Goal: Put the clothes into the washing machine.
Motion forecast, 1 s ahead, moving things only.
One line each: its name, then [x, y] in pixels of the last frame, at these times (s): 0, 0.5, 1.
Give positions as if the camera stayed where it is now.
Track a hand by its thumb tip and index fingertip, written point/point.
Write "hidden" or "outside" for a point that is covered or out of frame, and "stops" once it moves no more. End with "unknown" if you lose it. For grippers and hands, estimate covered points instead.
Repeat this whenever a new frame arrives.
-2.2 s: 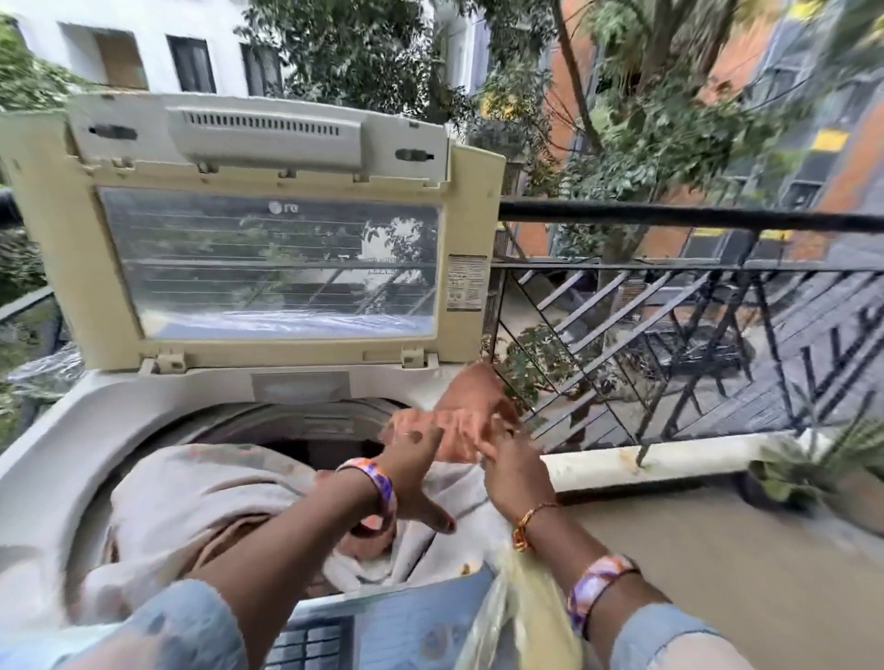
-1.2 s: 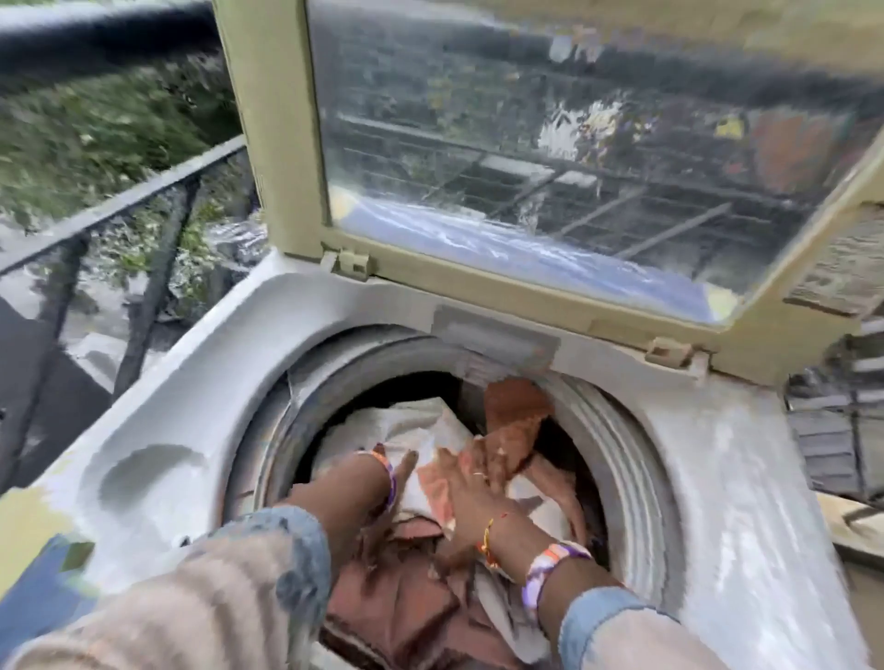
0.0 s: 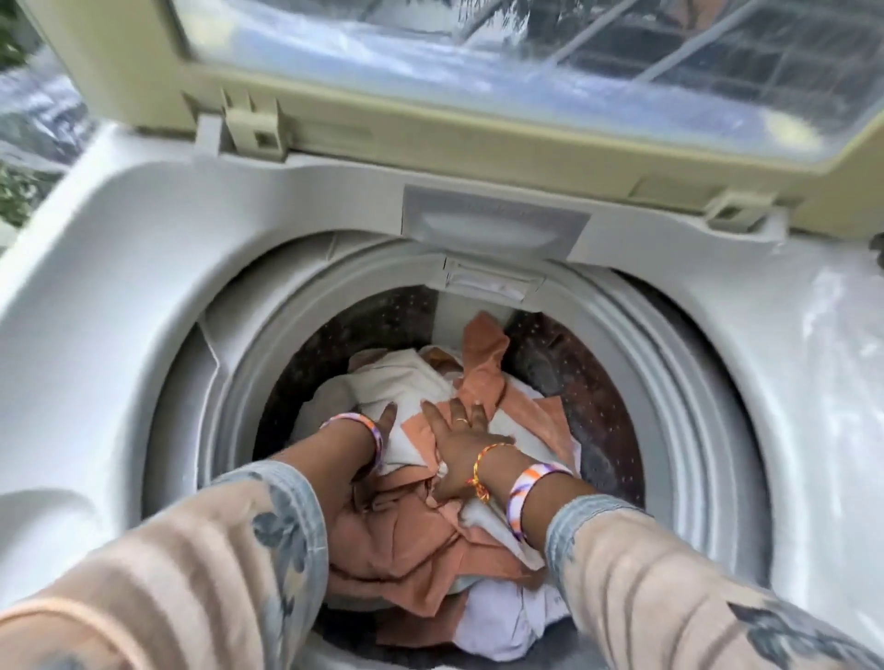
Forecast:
white and orange cloth: [421, 477] [503, 546] hidden
left hand: [364, 485]/[391, 400] [549, 364]/[575, 321] outside
right hand: [435, 502]/[425, 397] [612, 414]/[589, 382] outside

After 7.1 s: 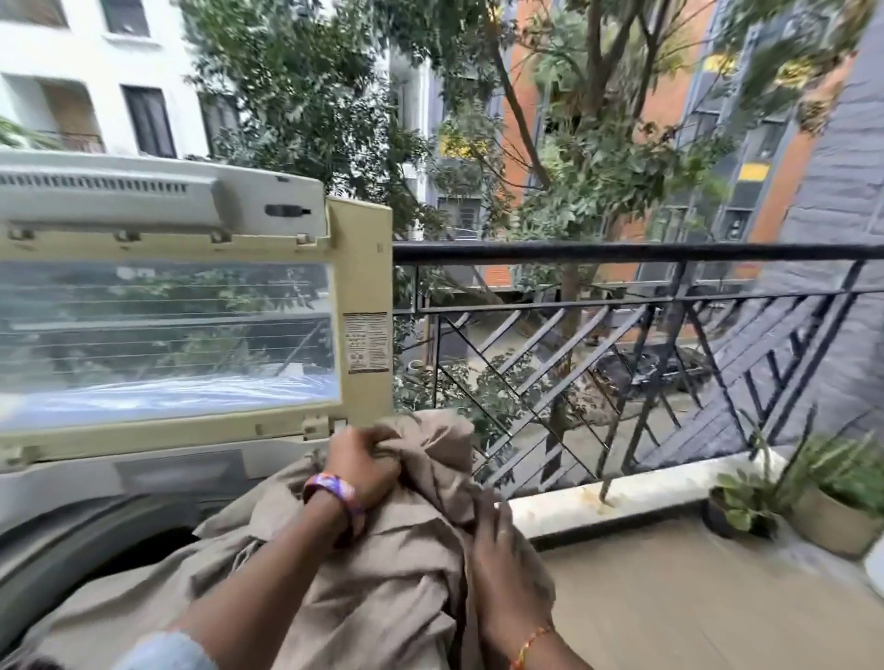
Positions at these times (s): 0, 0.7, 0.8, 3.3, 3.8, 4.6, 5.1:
brown cloth: [380, 566] [89, 635] outside hidden [45, 658] [255, 575] outside
left hand: [396, 452]/[413, 451] [25, 589]/[18, 591] outside unknown

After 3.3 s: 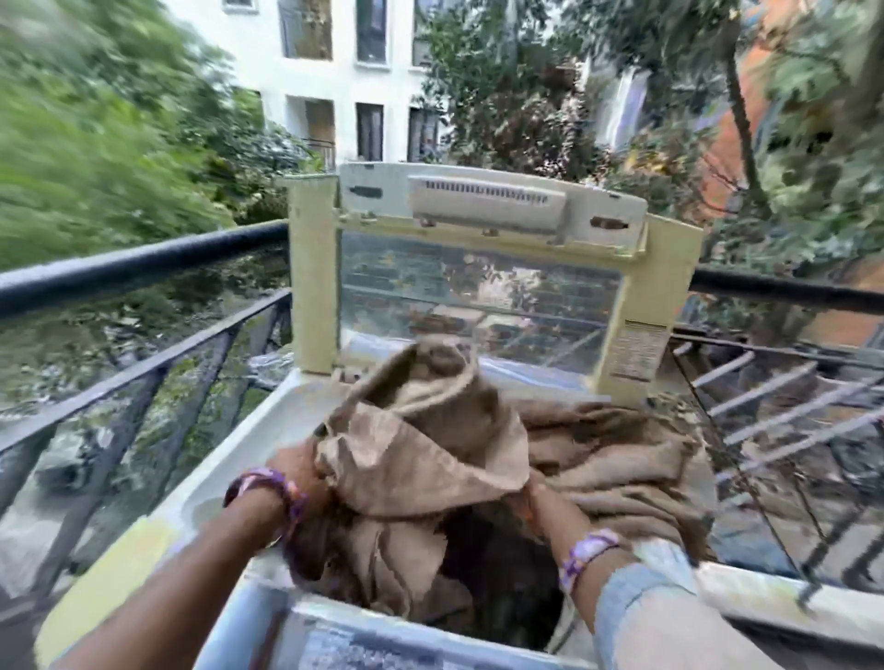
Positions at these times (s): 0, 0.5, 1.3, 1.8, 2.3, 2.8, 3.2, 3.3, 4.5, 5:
brown cloth: hidden [488, 522] [567, 531] [478, 501] [450, 525] [452, 575] [431, 581] [426, 579] [436, 569] [470, 551]

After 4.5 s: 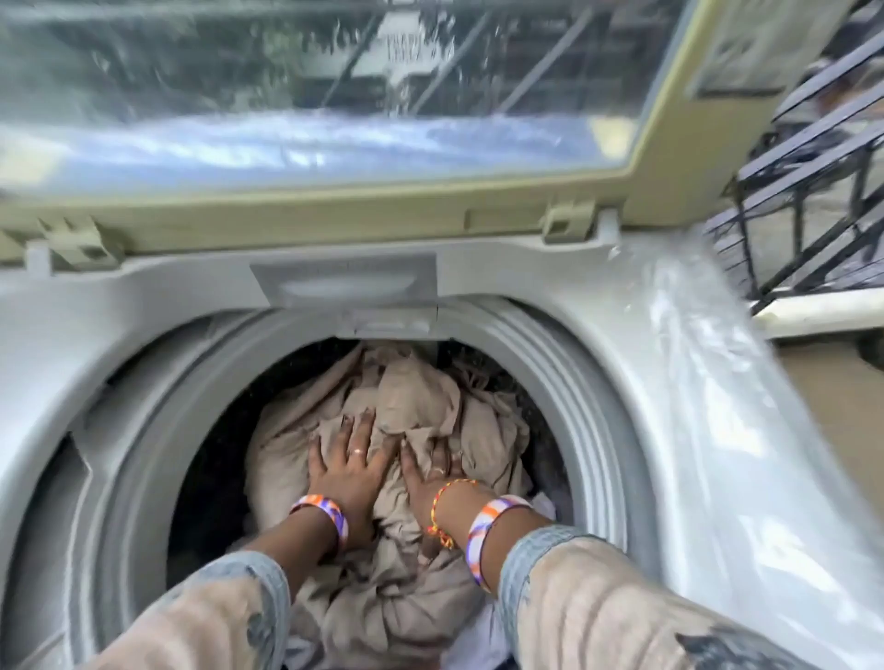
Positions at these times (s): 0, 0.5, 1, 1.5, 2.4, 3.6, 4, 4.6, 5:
brown cloth: [394, 483] [412, 569] stops
light grey cloth: hidden hidden hidden outside [656, 550] [796, 544] outside hidden [561, 643]
left hand: [371, 519]/[393, 428] [461, 457]/[457, 416] outside outside [692, 578]/[639, 558] [812, 469]/[777, 478] outside unknown
right hand: [422, 529]/[408, 440] [520, 458]/[521, 431] [756, 553]/[690, 496] [770, 562]/[740, 441] outside/[727, 654] [786, 550]/[777, 549] outside outside [725, 428]/[669, 211]

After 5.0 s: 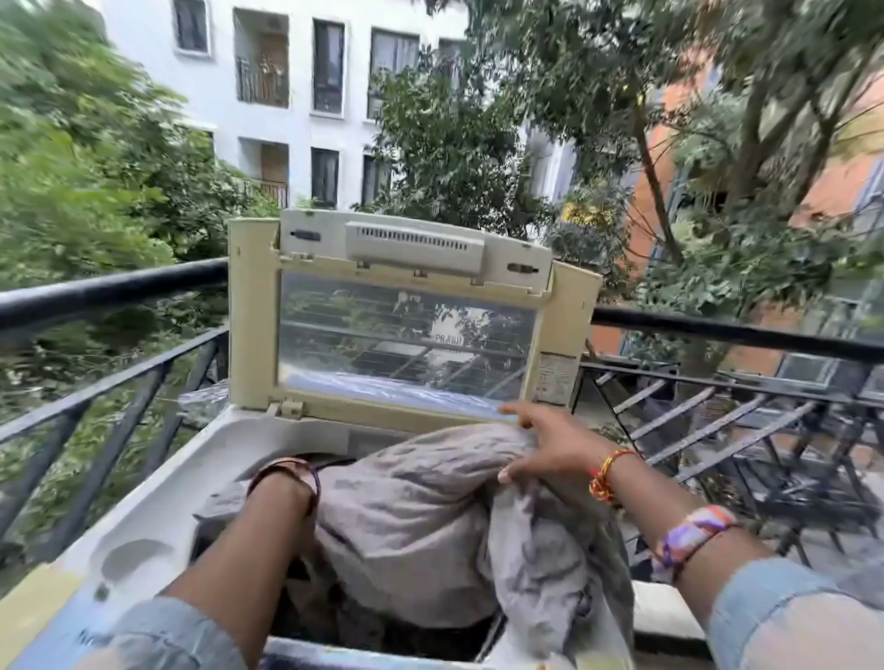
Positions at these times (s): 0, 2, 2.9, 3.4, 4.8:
light grey cloth: [442, 525] [415, 457] [446, 504] [478, 525] [369, 607]
left hand: [316, 453]/[294, 441] [336, 472]/[318, 483] [567, 518]/[550, 442] [582, 513]/[554, 469] [307, 591]/[297, 548]
right hand: [501, 469]/[496, 411] [501, 372]/[490, 352] [602, 586]/[639, 511] [566, 620]/[637, 579] [346, 647]/[364, 552]

